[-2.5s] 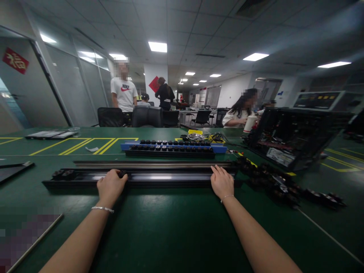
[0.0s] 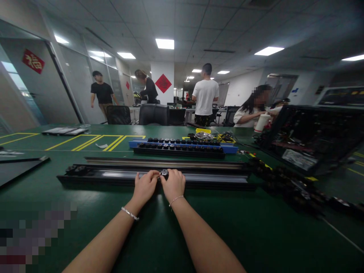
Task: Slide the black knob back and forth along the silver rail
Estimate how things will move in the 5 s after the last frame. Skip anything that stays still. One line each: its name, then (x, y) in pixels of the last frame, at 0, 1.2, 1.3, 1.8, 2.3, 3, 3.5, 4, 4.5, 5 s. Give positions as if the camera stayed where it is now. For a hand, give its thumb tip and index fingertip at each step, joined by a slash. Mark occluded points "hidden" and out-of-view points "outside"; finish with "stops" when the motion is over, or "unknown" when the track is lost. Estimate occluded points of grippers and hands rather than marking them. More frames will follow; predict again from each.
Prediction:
black round knob: (165, 174) (182, 175) (184, 174) (193, 175) (202, 175) (212, 175) (219, 175) (236, 176) (244, 176) (253, 176)
left hand: (155, 176)/(160, 175) (160, 180)/(161, 172) stops
right hand: (162, 176)/(167, 172) (182, 176)/(183, 175) (183, 176)/(184, 175) (191, 176)/(193, 175) (200, 176)/(201, 175) (209, 176)/(211, 175) (216, 176)/(218, 174) (233, 177)/(235, 174) (241, 177)/(243, 174) (250, 177)/(252, 175)

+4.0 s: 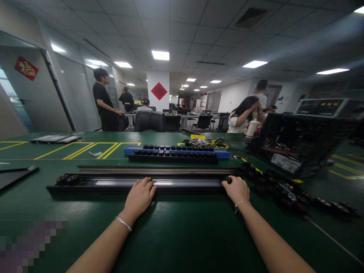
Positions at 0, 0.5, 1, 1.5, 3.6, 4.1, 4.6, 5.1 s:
black round knob: (229, 180) (237, 180) (245, 180) (267, 178) hidden hidden hidden hidden
black round knob: (72, 179) (72, 179) (72, 179) (72, 179) (77, 178) (85, 178) (99, 178) (112, 179)
left hand: (155, 187)/(154, 185) (155, 188)/(154, 187) (155, 187)/(154, 187) (155, 187)/(154, 187) (84, 177)/(73, 180) (94, 177)/(84, 181) (107, 178)/(98, 182) (119, 178)/(110, 182)
right hand: (226, 181)/(228, 178) (233, 181)/(235, 178) (242, 181)/(244, 179) (265, 179)/(268, 176) (231, 181)/(228, 174) stops

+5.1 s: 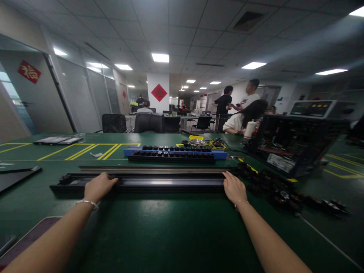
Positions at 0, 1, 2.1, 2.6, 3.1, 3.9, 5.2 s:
black round knob: (111, 178) (136, 178) (152, 178) (159, 178) (163, 179) (172, 180) (196, 180)
left hand: (118, 177)/(110, 182) (141, 178)/(133, 182) (155, 179)/(148, 181) (162, 179)/(156, 181) (166, 179)/(160, 180) (167, 177)/(168, 185) (167, 182)/(167, 176)
right hand: (226, 180)/(223, 173) (226, 180)/(223, 173) (226, 180)/(223, 173) (221, 180)/(220, 173) (177, 185)/(177, 176) (170, 181)/(174, 179) (194, 181)/(196, 179)

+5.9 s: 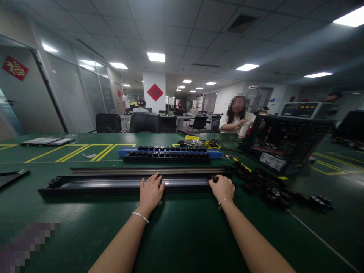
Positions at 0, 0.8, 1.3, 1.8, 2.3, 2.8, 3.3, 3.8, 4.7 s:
black round knob: (215, 180) (233, 179) (251, 177) (270, 177) hidden hidden hidden hidden hidden
black round knob: (55, 183) (55, 183) (55, 183) (55, 183) (55, 183) (57, 182) (58, 181) (57, 182) (64, 180)
left hand: (162, 183)/(163, 177) (162, 183)/(162, 177) (162, 183)/(162, 177) (162, 183)/(162, 177) (162, 182)/(160, 176) (86, 170)/(71, 165) (68, 180)/(52, 184) (66, 180)/(52, 185) (72, 180)/(63, 183)
right hand: (213, 180)/(216, 178) (230, 179)/(233, 178) (248, 177)/(253, 174) (268, 177)/(270, 175) (206, 178)/(205, 171) (185, 187)/(185, 179) stops

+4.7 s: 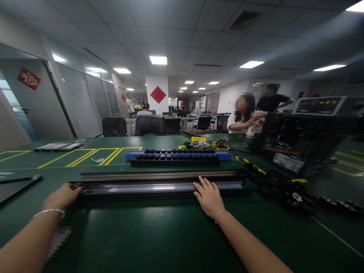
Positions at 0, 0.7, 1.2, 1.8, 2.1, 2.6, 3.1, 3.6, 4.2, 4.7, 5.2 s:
black round knob: (75, 186) (80, 185) (89, 185) (98, 185) (102, 185) (109, 184) (120, 184) (131, 184) (137, 184) (143, 184) (147, 183)
left hand: (83, 185)/(74, 188) (89, 186)/(80, 188) (97, 186)/(89, 189) (106, 185)/(98, 188) (109, 186)/(100, 189) (116, 185)/(107, 188) (125, 185)/(118, 187) (135, 185)/(129, 187) (141, 185)/(135, 186) (146, 185)/(140, 186) (151, 185)/(144, 186)

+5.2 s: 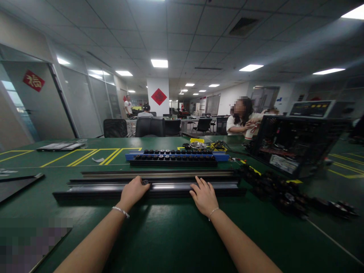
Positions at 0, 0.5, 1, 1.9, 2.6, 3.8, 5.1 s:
black round knob: (144, 182) (150, 182) (156, 183) (163, 184) (167, 184) (176, 183) (183, 184)
left hand: (148, 184)/(142, 185) (154, 184)/(147, 185) (159, 185)/(153, 187) (162, 189)/(160, 187) (163, 190)/(164, 187) (168, 200)/(172, 187) (168, 201)/(172, 189)

